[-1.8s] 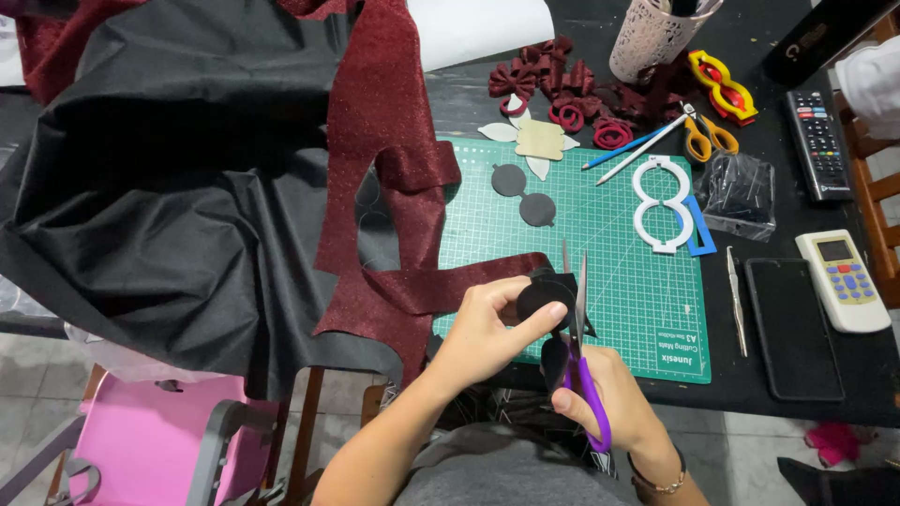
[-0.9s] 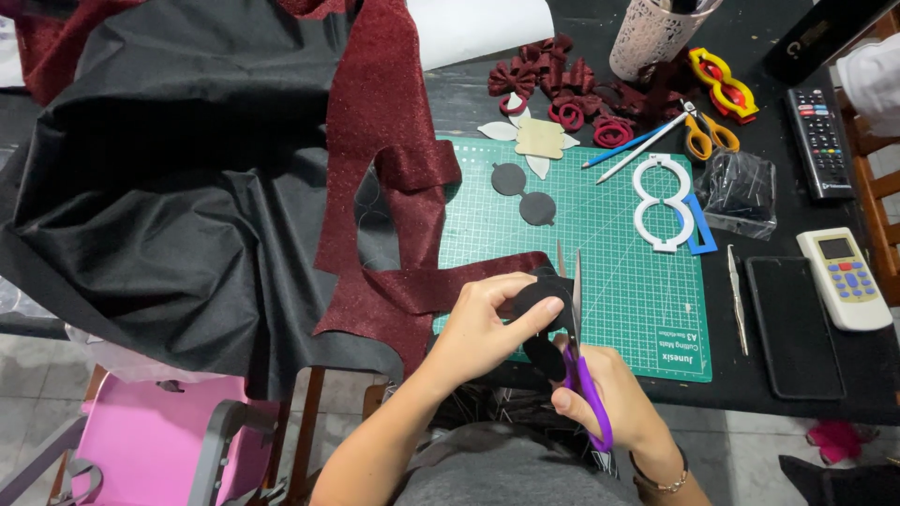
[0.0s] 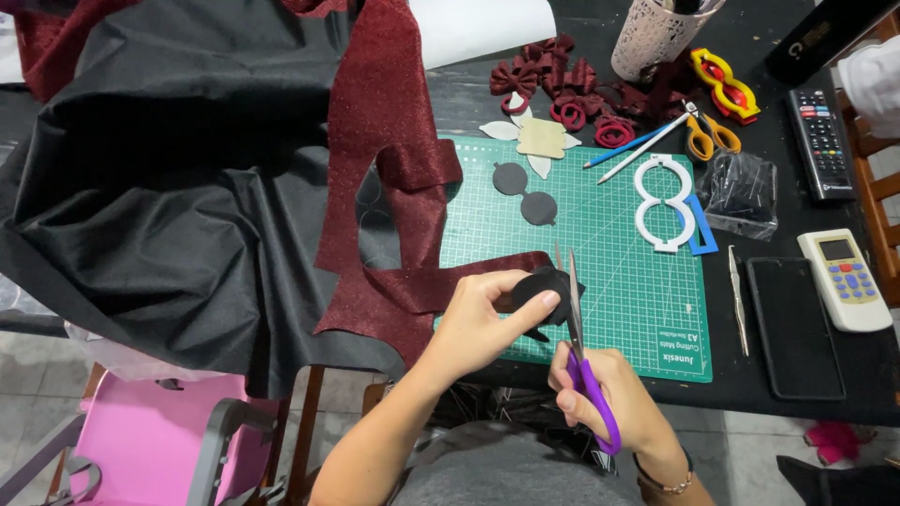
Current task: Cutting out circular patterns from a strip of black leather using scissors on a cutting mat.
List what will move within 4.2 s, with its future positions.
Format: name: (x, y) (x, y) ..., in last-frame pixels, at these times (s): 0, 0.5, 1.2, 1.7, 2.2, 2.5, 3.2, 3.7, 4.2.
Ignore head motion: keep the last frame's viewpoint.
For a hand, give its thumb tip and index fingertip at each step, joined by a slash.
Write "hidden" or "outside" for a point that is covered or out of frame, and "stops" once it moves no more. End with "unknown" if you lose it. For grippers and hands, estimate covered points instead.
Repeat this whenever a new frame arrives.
left hand: (553, 298)/(552, 304) (557, 306)/(560, 305) (556, 307)/(552, 315) (551, 299)/(551, 309) (557, 305)/(554, 317) (554, 305)/(549, 319) (555, 320)/(544, 333) (557, 321)/(557, 326) (562, 315)/(563, 316)
right hand: (554, 393)/(570, 398) (555, 394)/(566, 388) (559, 392)/(574, 397) (556, 399)/(574, 400) (561, 396)/(579, 394) (558, 398)/(580, 398) (572, 411)/(584, 396) stops

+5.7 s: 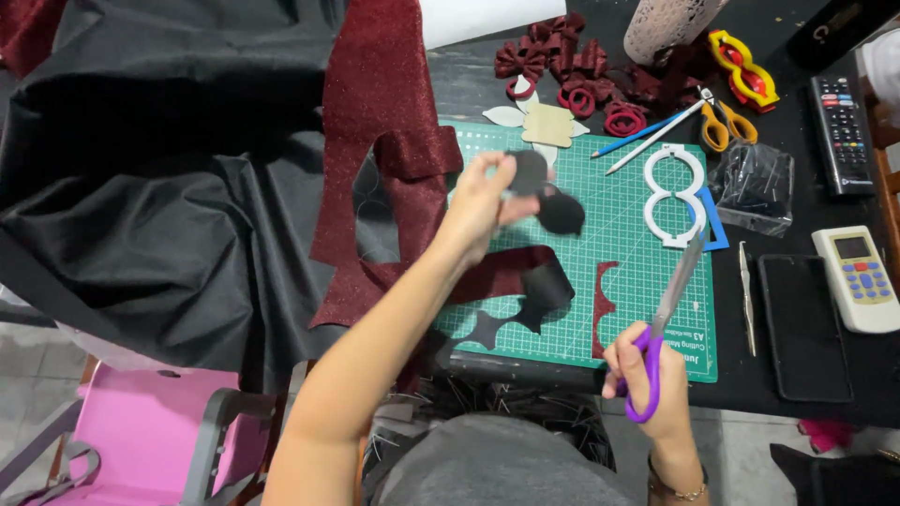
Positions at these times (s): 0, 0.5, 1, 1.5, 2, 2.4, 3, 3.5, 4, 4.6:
purple-handled scissors: (657, 329) (635, 311) (670, 304) (682, 279) (641, 354) (578, 379) (567, 347) (569, 345) (574, 348) (594, 353)
black double-circle leather cutout: (543, 193) (509, 154) stops
black and maroon leather strip: (495, 274) (495, 274) (542, 288) (518, 277) (525, 265) (533, 262) (532, 284) (530, 289) (535, 291) (523, 252)
scalloped maroon leather scrap: (602, 305) (600, 301) (639, 294) stops
left hand: (514, 158)/(515, 163) (514, 261)/(496, 248) (564, 272)/(556, 275) (558, 283)/(552, 271) (558, 285)/(554, 285) (558, 277)/(552, 269) (567, 286)/(557, 297) (571, 291)/(540, 334) (575, 291)/(544, 324) (575, 289)/(557, 252)
right hand: (624, 343)/(620, 367) (591, 327)/(638, 343) (615, 313)/(648, 327) (605, 293)/(636, 308) (594, 390)/(605, 387) (553, 421)/(564, 412) (531, 380)/(542, 367) (535, 380)/(551, 374) (538, 381)/(549, 376) (575, 402)/(580, 388)

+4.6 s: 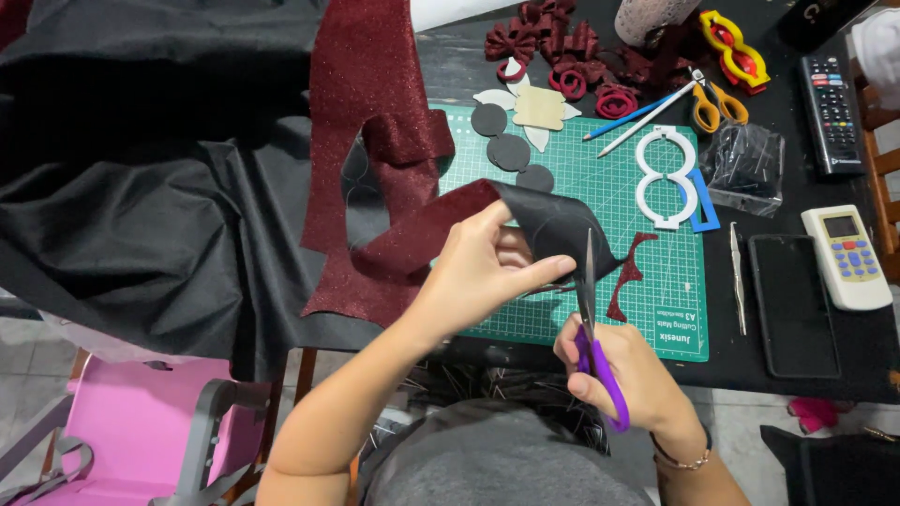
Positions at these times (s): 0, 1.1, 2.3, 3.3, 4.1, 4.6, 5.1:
black and maroon leather strip: (513, 205) (528, 200) (514, 234) (500, 249) (490, 240) (487, 235) (486, 232)
left hand: (569, 268)/(551, 231) (576, 271)/(546, 238) (595, 273)/(571, 311) (592, 283)/(563, 318) (574, 276)/(537, 210) (575, 281)/(538, 205) (570, 275)/(535, 197)
right hand: (570, 380)/(575, 368) (564, 373)/(578, 363) (564, 375)/(553, 356) (569, 372)/(560, 359) (567, 375)/(562, 362) (572, 374)/(568, 368) (566, 381)/(572, 377)

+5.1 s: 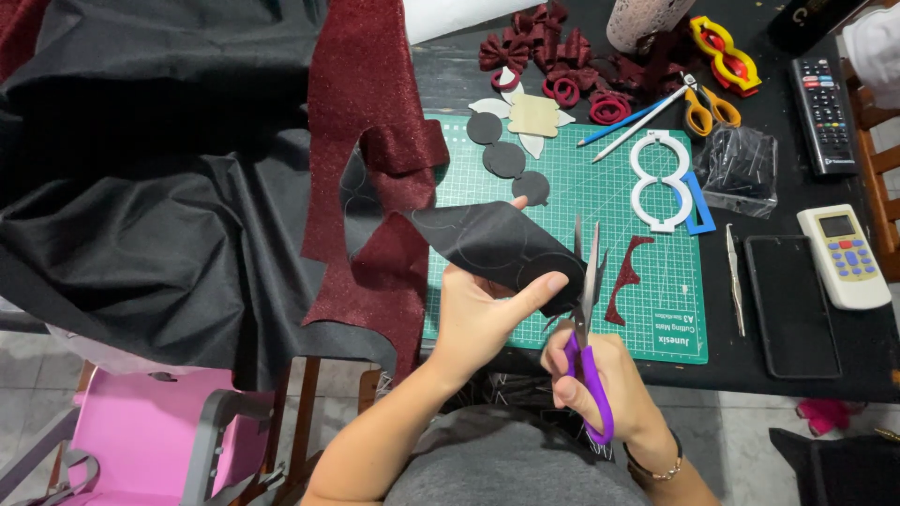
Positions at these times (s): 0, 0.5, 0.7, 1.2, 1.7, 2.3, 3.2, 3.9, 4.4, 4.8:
black and maroon leather strip: (478, 238) (478, 236) (479, 233) (481, 231) (485, 227) (499, 228) (500, 206) (501, 199) (503, 195) (508, 192)
left hand: (561, 279)/(525, 203) (561, 280)/(528, 202) (559, 283)/(527, 204) (561, 286)/(530, 202) (562, 288)/(535, 199) (558, 289)/(543, 237) (552, 290)/(532, 231) (551, 290)/(527, 240) (544, 293)/(523, 241) (542, 285)/(527, 230)
right hand: (559, 383)/(568, 379) (562, 381)/(566, 373) (566, 382)/(570, 378) (561, 387)/(568, 380) (571, 390)/(573, 380) (573, 395)/(579, 389) (565, 393)/(572, 380) (572, 398)/(576, 386) (570, 404)/(580, 397) (565, 399)/(572, 390)

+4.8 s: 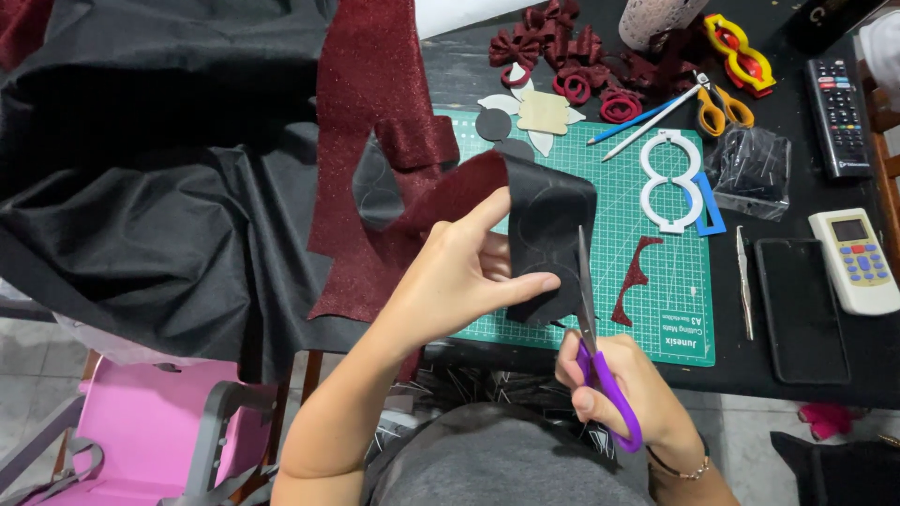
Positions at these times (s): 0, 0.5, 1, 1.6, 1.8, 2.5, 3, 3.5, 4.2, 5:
purple-handled scissors: (591, 346) (593, 341) (597, 348) (595, 348) (596, 345) (600, 349) (607, 352) (613, 356) (614, 355) (588, 358)
black and maroon leather strip: (522, 187) (535, 192) (542, 192) (560, 192) (568, 191) (571, 194) (577, 197) (581, 203) (584, 221) (550, 217)
left hand: (555, 281)/(540, 225) (560, 290)/(550, 232) (558, 294)/(571, 214) (556, 294)/(566, 192) (561, 294)/(577, 198) (557, 300)/(584, 202) (559, 307)/(587, 204) (559, 314)/(592, 215) (555, 294)/(582, 210) (568, 303)/(546, 214)
right hand: (576, 397)/(581, 388) (584, 393)/(585, 381) (591, 404)/(595, 391) (589, 403)/(592, 390) (590, 400)/(589, 384) (599, 403)/(602, 388) (599, 407)/(618, 395) (599, 413)/(628, 393) (601, 411)/(631, 394) (563, 398)/(556, 384)

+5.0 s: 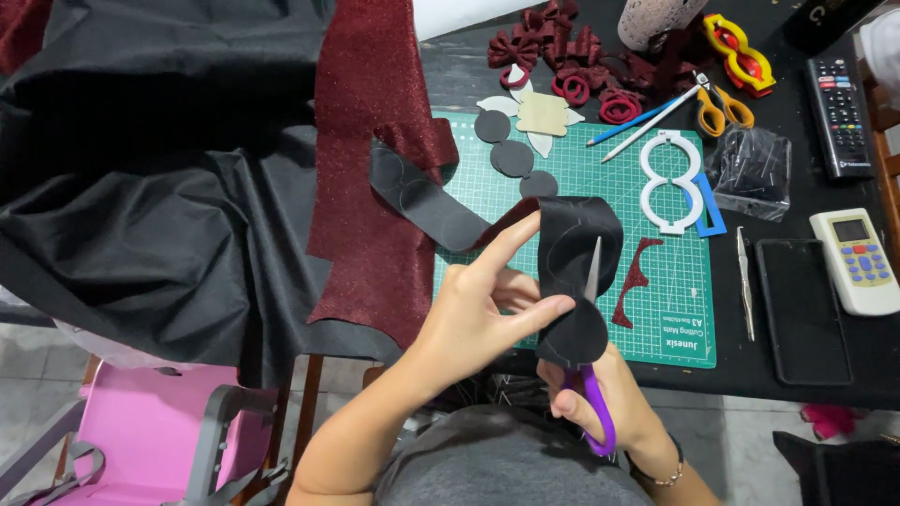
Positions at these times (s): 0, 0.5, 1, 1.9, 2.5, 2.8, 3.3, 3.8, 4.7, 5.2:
purple-handled scissors: (586, 360) (588, 364) (586, 362) (590, 362) (603, 343) stops
black and maroon leather strip: (547, 218) (545, 221) (545, 220) (542, 216) (509, 267) (511, 268) (513, 263) (508, 258) (501, 250) (501, 245)
left hand: (565, 305)/(543, 216) (565, 317)/(543, 226) (567, 318)/(542, 224) (575, 275)/(567, 235) (591, 298)/(548, 226) (592, 300)/(555, 225) (590, 298)/(556, 223) (588, 285)/(551, 208) (577, 289)/(543, 203) (579, 298)/(546, 197)
right hand: (561, 400)/(554, 385) (564, 403)/(560, 403) (559, 399)/(558, 394) (564, 401)/(567, 391) (577, 392)/(562, 376) (580, 392)/(565, 374) (583, 391)/(577, 381) (569, 385)/(570, 373) (567, 388)/(578, 381) (576, 390)/(585, 405)

